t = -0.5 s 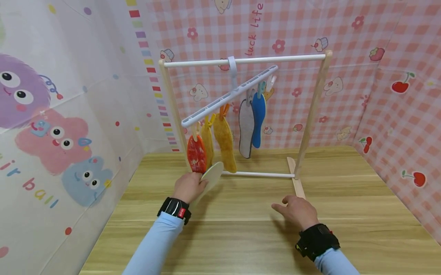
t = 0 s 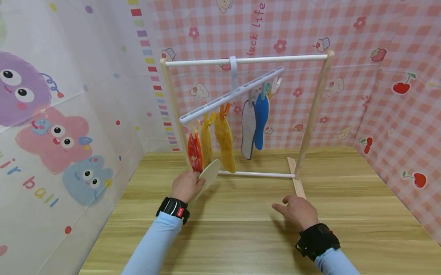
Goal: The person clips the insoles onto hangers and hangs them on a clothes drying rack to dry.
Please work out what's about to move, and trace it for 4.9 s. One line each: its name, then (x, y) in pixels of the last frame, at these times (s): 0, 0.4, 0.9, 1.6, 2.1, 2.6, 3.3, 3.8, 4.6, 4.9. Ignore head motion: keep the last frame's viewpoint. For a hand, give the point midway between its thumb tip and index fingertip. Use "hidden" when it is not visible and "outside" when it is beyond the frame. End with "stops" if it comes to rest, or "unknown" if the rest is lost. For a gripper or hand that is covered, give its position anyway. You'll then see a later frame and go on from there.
blue insole with pale backing: (207, 178) (211, 177) (216, 173) (224, 167) (231, 163) (244, 159) (265, 153) (275, 151) (277, 140) (278, 139)
left hand: (203, 179) (207, 179) (210, 178) (218, 173) (225, 170) (236, 167) (256, 162) (265, 160) (268, 150) (270, 148)
right hand: (275, 202) (275, 201) (276, 197) (279, 184) (283, 171) (289, 149) (291, 111) (291, 105) stops

